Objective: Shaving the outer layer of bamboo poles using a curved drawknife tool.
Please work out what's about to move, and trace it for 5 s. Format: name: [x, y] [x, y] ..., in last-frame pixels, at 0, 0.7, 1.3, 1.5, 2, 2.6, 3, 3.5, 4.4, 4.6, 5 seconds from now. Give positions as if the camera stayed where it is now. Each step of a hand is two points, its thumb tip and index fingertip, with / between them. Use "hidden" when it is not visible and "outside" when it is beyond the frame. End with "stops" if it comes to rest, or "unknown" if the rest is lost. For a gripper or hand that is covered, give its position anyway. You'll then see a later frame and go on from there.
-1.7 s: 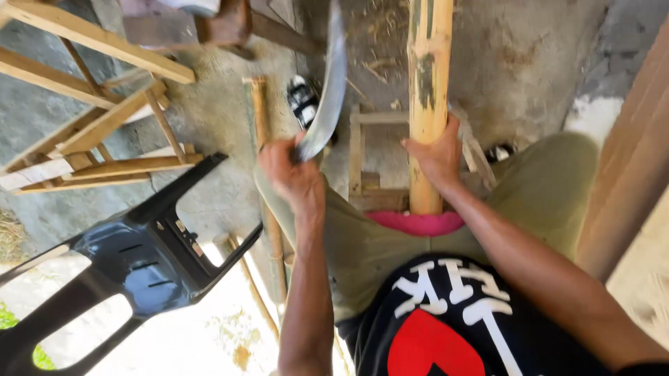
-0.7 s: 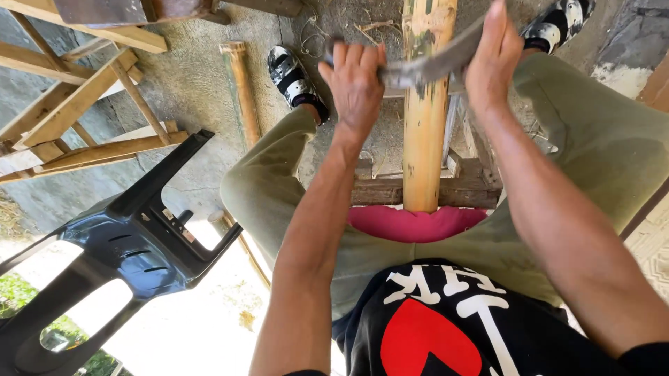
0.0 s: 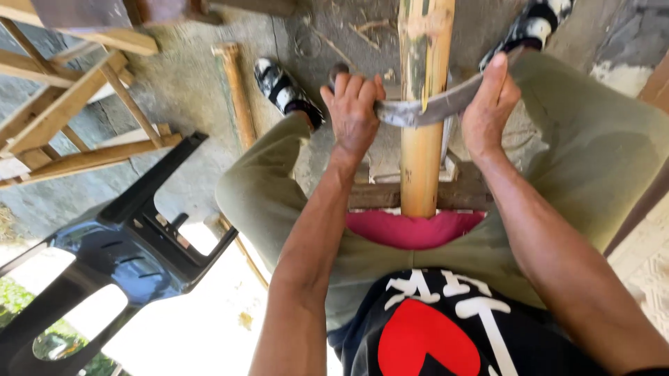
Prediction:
curved metal knife: [423, 111] [427, 14] [428, 111] outside [429, 102] [434, 58] [427, 66] outside outside outside [441, 37]
left hand: [379, 79]/[374, 96] [372, 8]/[379, 11] [381, 70]/[377, 85] outside [388, 71]/[382, 88] [391, 37]/[384, 55] [385, 30]/[380, 50] outside outside outside [383, 9]/[388, 22]
right hand: [500, 58]/[488, 90] outside/[505, 5] [504, 45]/[485, 81] outside [505, 47]/[474, 74] outside/[487, 33] outside/[497, 31] outside outside outside outside/[509, 8]

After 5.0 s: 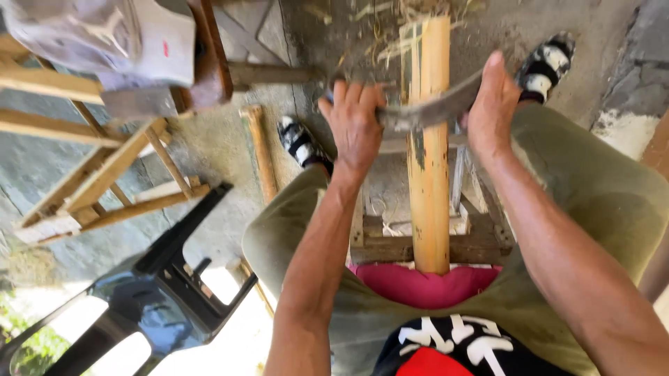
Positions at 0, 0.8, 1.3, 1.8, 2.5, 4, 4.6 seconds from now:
curved metal knife: [424, 113] [418, 101] [422, 85] [420, 98] [413, 55] [357, 219] [279, 178]
left hand: [372, 94]/[376, 104] [371, 76]/[372, 89] [370, 54]/[369, 66] [374, 76]/[371, 94] [373, 61]/[372, 76] [376, 216]/[378, 221] [315, 239]/[308, 243]
right hand: [501, 55]/[482, 86] [494, 41]/[467, 65] outside/[475, 33] [490, 14]/[475, 56] outside/[484, 21] unknown

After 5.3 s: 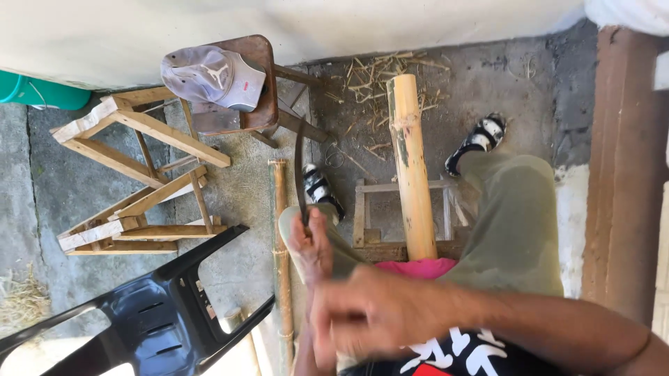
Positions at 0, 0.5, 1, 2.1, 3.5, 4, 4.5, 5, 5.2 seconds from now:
curved metal knife: [299, 178] [369, 136] [375, 140] [373, 141] [368, 175] [380, 121] [364, 171] [381, 120] [367, 162]
left hand: [316, 210]/[313, 211] [373, 157]/[380, 171] [381, 151]/[383, 165] [379, 151]/[384, 166] [372, 184]/[376, 202] [384, 133]/[379, 150] [367, 175]/[371, 193] [385, 136]/[381, 155] [373, 173]/[376, 193]
right hand: [326, 328]/[330, 324] [352, 124]/[368, 133] [363, 111]/[377, 128] [360, 110]/[376, 127] [358, 141]/[373, 163] [374, 84]/[386, 105] [353, 134]/[369, 158] [372, 89]/[382, 113] [359, 130]/[373, 154]

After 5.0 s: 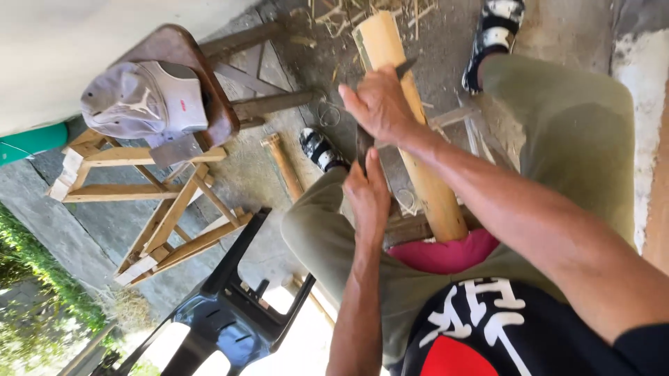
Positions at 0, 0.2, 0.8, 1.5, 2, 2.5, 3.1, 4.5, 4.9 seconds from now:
curved metal knife: [364, 134] [361, 189] [373, 146] [371, 143] [370, 147] [364, 187] [374, 197] [369, 183] [372, 148]
left hand: [374, 157]/[376, 174] [370, 205]/[380, 225] [381, 164]/[379, 181] [380, 153]/[377, 173] [375, 161]/[375, 183] [368, 194]/[375, 216] [378, 205]/[385, 222] [380, 191]/[390, 207] [381, 159]/[386, 170]
right hand: [341, 99]/[365, 120] [340, 153]/[367, 172] [349, 115]/[370, 129] [348, 101]/[369, 122] [345, 111]/[367, 130] [343, 144]/[366, 165] [353, 154]/[376, 173] [344, 155]/[370, 167] [342, 119]/[368, 133]

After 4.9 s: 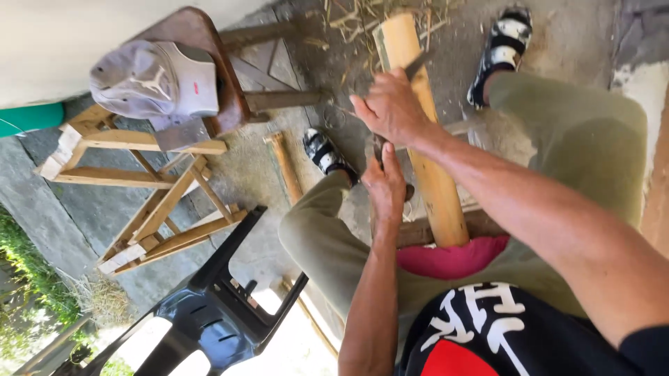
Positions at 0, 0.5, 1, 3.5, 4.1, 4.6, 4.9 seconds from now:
curved metal knife: [379, 136] [353, 177] [299, 254] hidden [328, 333] [316, 271] [307, 271]
thick shaved bamboo pole: [424, 110] [424, 110] [415, 130] [419, 172] [421, 162] [451, 178] [431, 171]
left hand: [388, 147]/[393, 159] [361, 222]/[367, 234] [331, 264]/[328, 274] [428, 371]/outside [364, 336]/[365, 340] [338, 315]/[329, 317] [340, 306]/[334, 307]
right hand: [351, 104]/[376, 120] [378, 179]/[379, 170] [427, 174]/[452, 137] [370, 128]/[368, 110] [399, 184]/[424, 137] [437, 232]/[457, 209] [420, 230]/[437, 207]

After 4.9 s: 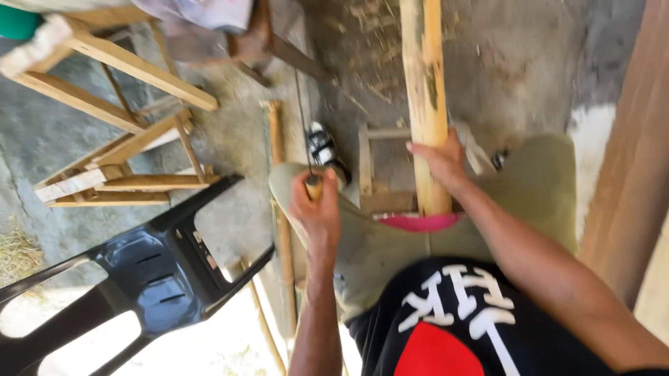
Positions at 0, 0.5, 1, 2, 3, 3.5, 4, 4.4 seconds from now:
curved metal knife: [303, 125] [420, 67] [429, 110] [428, 31] [441, 81] [439, 77] [441, 77] [431, 62]
thick shaved bamboo pole: [426, 99] [420, 82] [433, 77] stops
left hand: [331, 169]/[323, 175] [380, 96]/[382, 84] [401, 92]/[390, 100] [397, 6]/[389, 24] [412, 52]/[404, 65] [410, 52]/[406, 62] [411, 48]/[412, 52] [407, 16]/[407, 23]
right hand: [411, 142]/[430, 125] [406, 125]/[435, 108] [471, 75]/[460, 103] outside/[466, 28] [489, 53]/[468, 78] [490, 51]/[474, 69] [496, 39]/[480, 61] [486, 18]/[471, 42]

